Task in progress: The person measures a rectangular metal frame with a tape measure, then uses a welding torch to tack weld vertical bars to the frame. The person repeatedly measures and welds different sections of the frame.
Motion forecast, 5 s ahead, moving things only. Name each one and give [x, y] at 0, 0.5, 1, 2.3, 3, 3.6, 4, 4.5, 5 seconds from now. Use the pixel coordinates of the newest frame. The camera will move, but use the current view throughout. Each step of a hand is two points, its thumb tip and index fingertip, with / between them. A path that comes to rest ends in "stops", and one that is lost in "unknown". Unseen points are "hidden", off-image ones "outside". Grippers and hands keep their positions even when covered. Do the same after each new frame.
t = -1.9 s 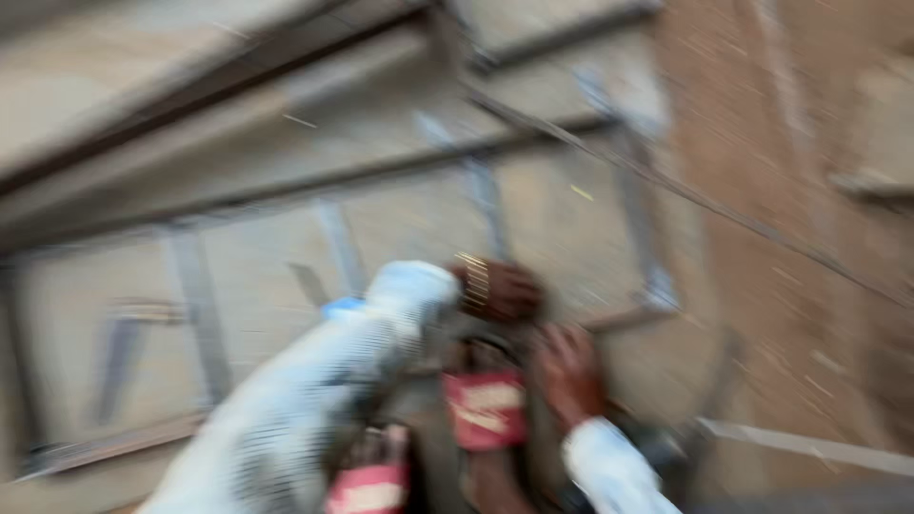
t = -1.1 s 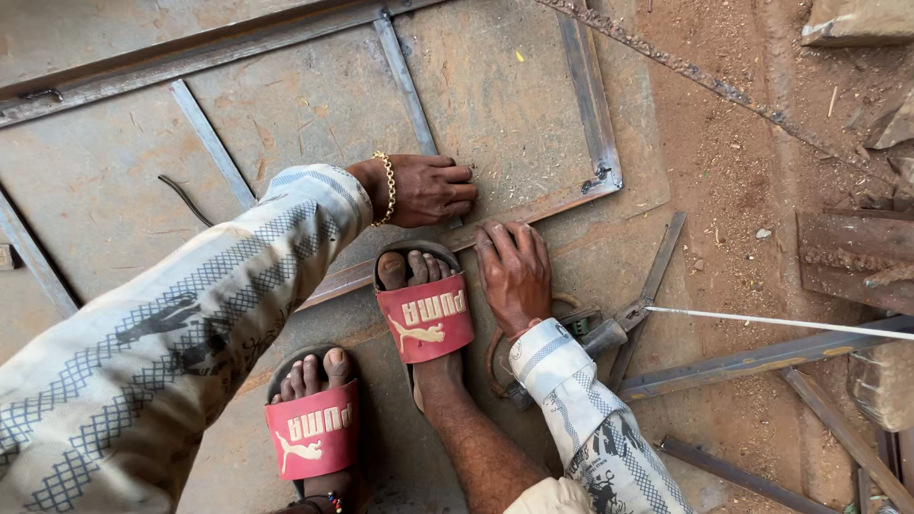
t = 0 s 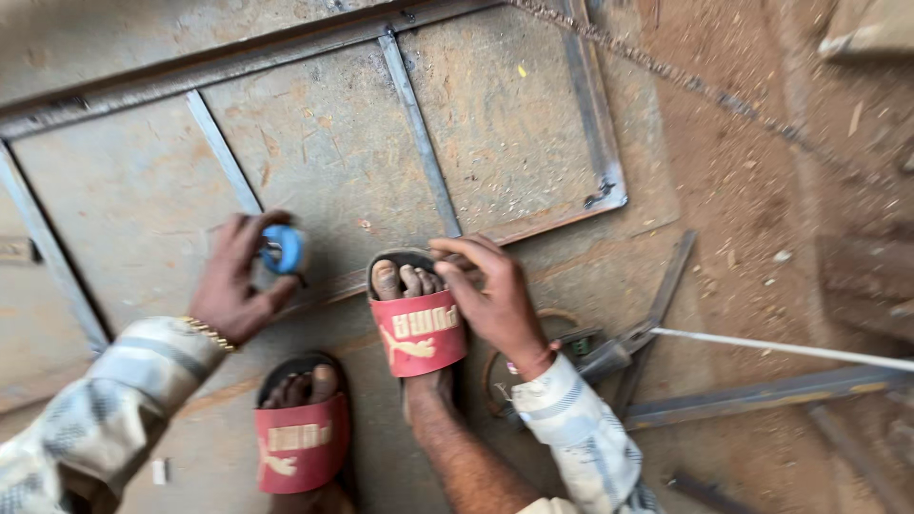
blue tape measure: [281, 250] [426, 279] [341, 257] [387, 246] [386, 245] [373, 243] [357, 247] [340, 252] [323, 257]
welding electrode holder with rod: [603, 360] [603, 360] [603, 360] [603, 360] [603, 360] [603, 360] [603, 360] [602, 366] [635, 380]
left hand: [293, 280]/[292, 221] [464, 293]/[434, 218] [349, 253]/[343, 248] [397, 243]/[396, 244] [398, 236]/[398, 232] [398, 225]/[383, 203] [376, 239]/[368, 206] [450, 226]/[474, 215] [467, 236]/[476, 229]
right hand: [439, 267]/[435, 244] [458, 276]/[449, 239] [556, 219]/[562, 215] [470, 245]/[479, 229] [454, 244]/[460, 219] [459, 242]/[467, 225] [477, 225]/[485, 210] [583, 373]/[639, 366] [608, 369]/[639, 361]

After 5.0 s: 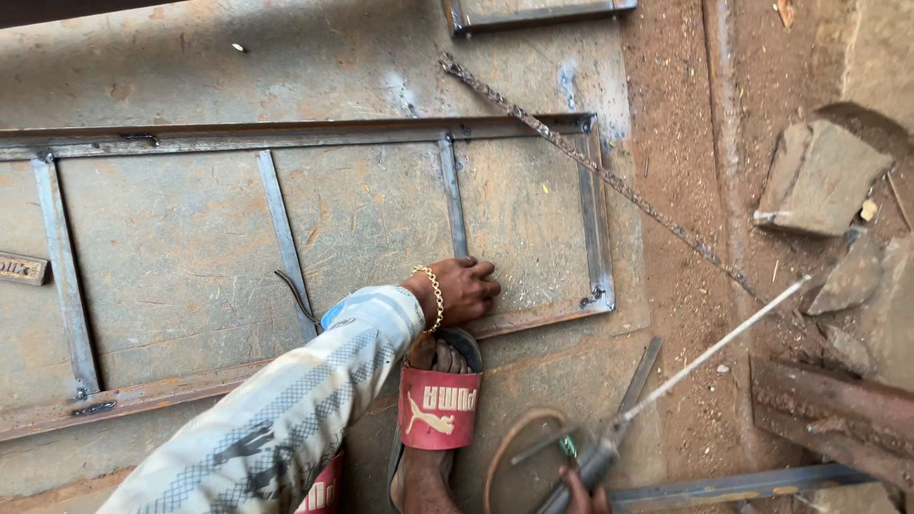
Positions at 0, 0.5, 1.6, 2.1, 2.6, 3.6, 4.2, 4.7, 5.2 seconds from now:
welding electrode holder with rod: [593, 465] [660, 484] [566, 457] [530, 496] stops
short flat steel bar: [456, 221] [455, 213] [456, 209] [459, 213] [489, 207] [476, 218] [465, 222] stops
left hand: [456, 308]/[465, 302] [464, 303]/[476, 299] [452, 304]/[466, 298] [448, 313]/[461, 305] [525, 292]/[537, 281] [457, 318]/[476, 293] [458, 245]/[443, 212] stops
right hand: [563, 452]/[588, 445] [633, 512]/[634, 446] [541, 464]/[541, 472] [521, 387]/[537, 362] [516, 336]/[516, 323] [490, 297]/[474, 288] [471, 299]/[469, 281] [463, 302]/[463, 284] [466, 304]/[465, 285]

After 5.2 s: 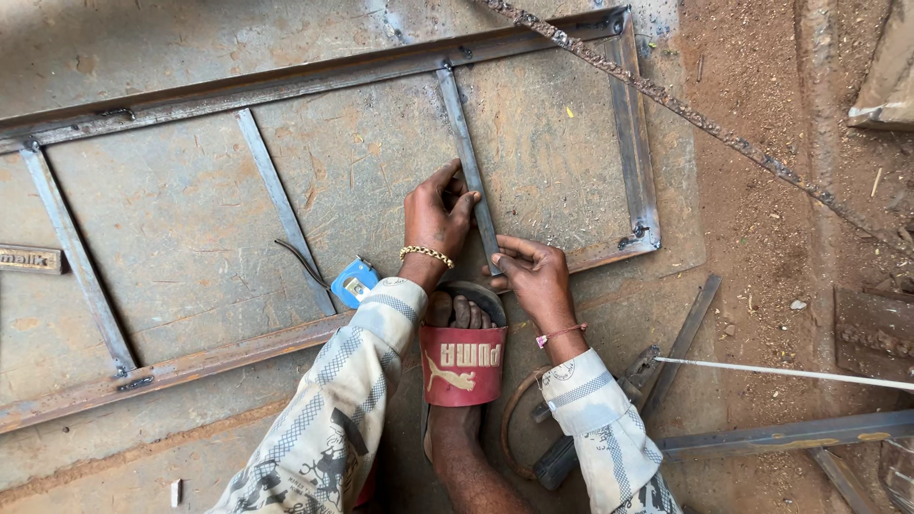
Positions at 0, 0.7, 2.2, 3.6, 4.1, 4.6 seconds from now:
welding electrode holder with rod: [561, 457] [561, 457] [618, 401] [749, 368] [693, 336] [674, 318]
left hand: [475, 194]/[457, 154] [476, 194]/[459, 154] [463, 187]/[457, 174] [464, 219]/[464, 215] stops
right hand: [495, 255]/[494, 235] [498, 256]/[496, 237] [599, 405]/[613, 395] [706, 385]/[755, 330] [653, 352]/[728, 287] [638, 341]/[718, 268]

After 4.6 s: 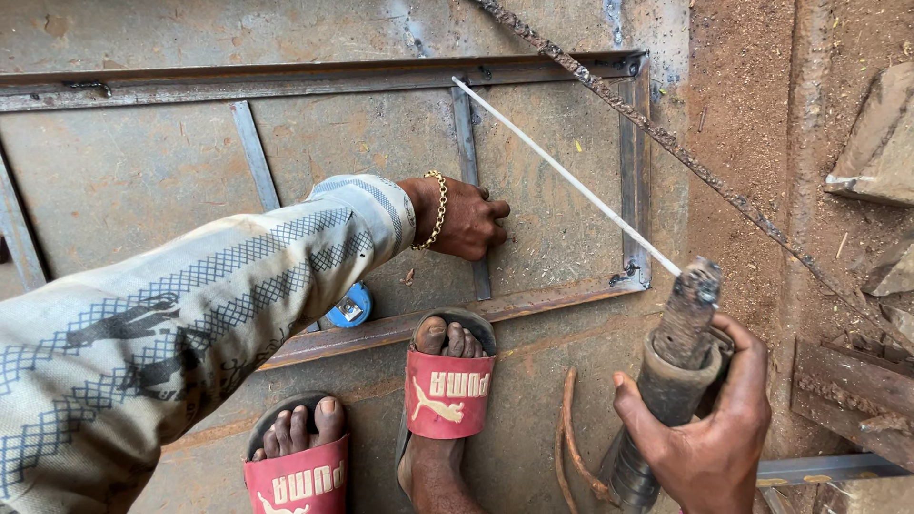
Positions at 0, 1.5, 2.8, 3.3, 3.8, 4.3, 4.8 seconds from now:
welding electrode holder with rod: [676, 374] [672, 385] [648, 377] [699, 401] [649, 387] [766, 471] outside
left hand: [456, 239]/[456, 232] [455, 237]/[457, 231] [452, 236]/[454, 230] [452, 235]/[454, 229] [450, 233]/[454, 227] [452, 234]/[455, 231] [431, 224]/[431, 225]
right hand: [623, 383]/[706, 318] [624, 389]/[717, 325] [610, 379]/[695, 315] [660, 395]/[765, 335] [620, 390]/[707, 322] [693, 477]/[781, 429] outside

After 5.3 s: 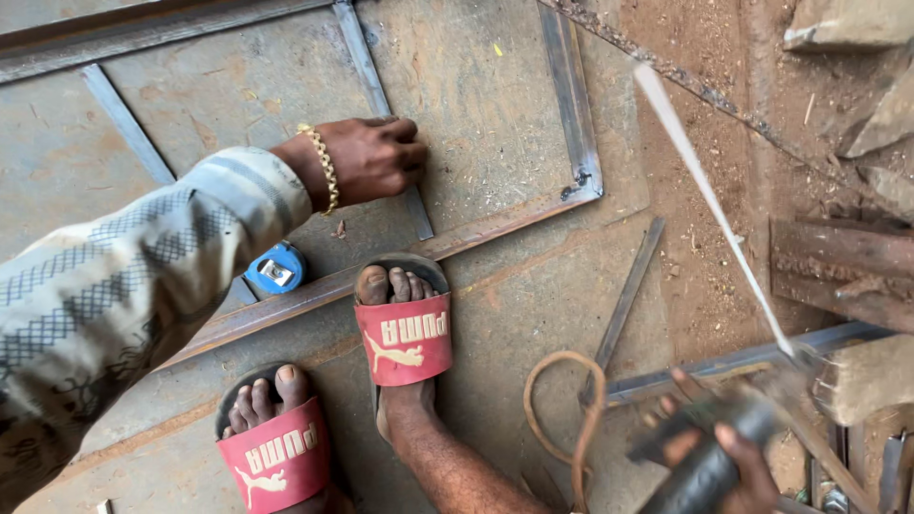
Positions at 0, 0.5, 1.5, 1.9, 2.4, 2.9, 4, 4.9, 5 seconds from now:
blue tape measure: [276, 268] [276, 268] [276, 268] [276, 268] [276, 268] [276, 268] [347, 274] [283, 281] [285, 281]
welding electrode holder with rod: [728, 443] [572, 353] [556, 430] stops
short flat steel bar: [381, 111] [379, 119] [388, 126] [387, 125] [387, 126] [382, 124] [394, 138] stops
left hand: [380, 176]/[401, 170] [128, 248]/[179, 201] [396, 196]/[407, 188] [387, 193]/[395, 192] [393, 195]/[394, 193] [389, 203]/[388, 201] [351, 297]/[341, 208] [296, 265]/[288, 270] [300, 266]/[290, 271]
right hand: [721, 433]/[726, 385] [565, 346]/[557, 334] [451, 254]/[442, 229] [451, 254]/[442, 226] [454, 254]/[442, 226] [451, 256]/[440, 229] [366, 277]/[355, 245] [549, 272]/[560, 265] [550, 279]/[559, 272]

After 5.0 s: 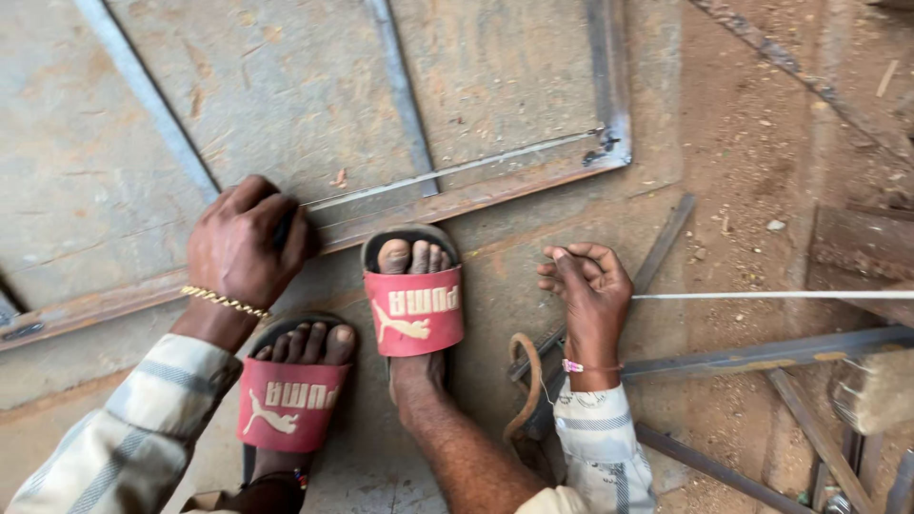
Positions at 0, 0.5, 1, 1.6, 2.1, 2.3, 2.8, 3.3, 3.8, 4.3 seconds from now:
blue tape measure: [286, 228] [293, 228] [296, 231] [256, 189] [251, 167] stops
welding electrode holder with rod: [543, 407] [543, 407] [543, 407] [586, 351] [600, 372] [689, 388] [796, 230] [631, 145] [765, 305] [826, 377]
short flat steel bar: [404, 89] [404, 89] [404, 89] [404, 89] [404, 89] [394, 65] [403, 69] stops
left hand: [302, 215]/[293, 220] [310, 219]/[299, 221] [313, 218]/[301, 218] [308, 176]/[262, 115] [399, 187]/[425, 162] [415, 177]/[442, 148] [444, 183]/[447, 172] [438, 185]/[431, 179] [422, 190]/[416, 182] [418, 184]/[414, 177]
right hand: [561, 252]/[572, 245] [553, 265]/[560, 259] [608, 358]/[647, 351] [565, 358]/[630, 339] [578, 371]/[607, 353] [609, 360]/[632, 335] [732, 285]/[852, 211] [648, 253]/[742, 165] [722, 356]/[843, 277] [774, 426]/[887, 370]

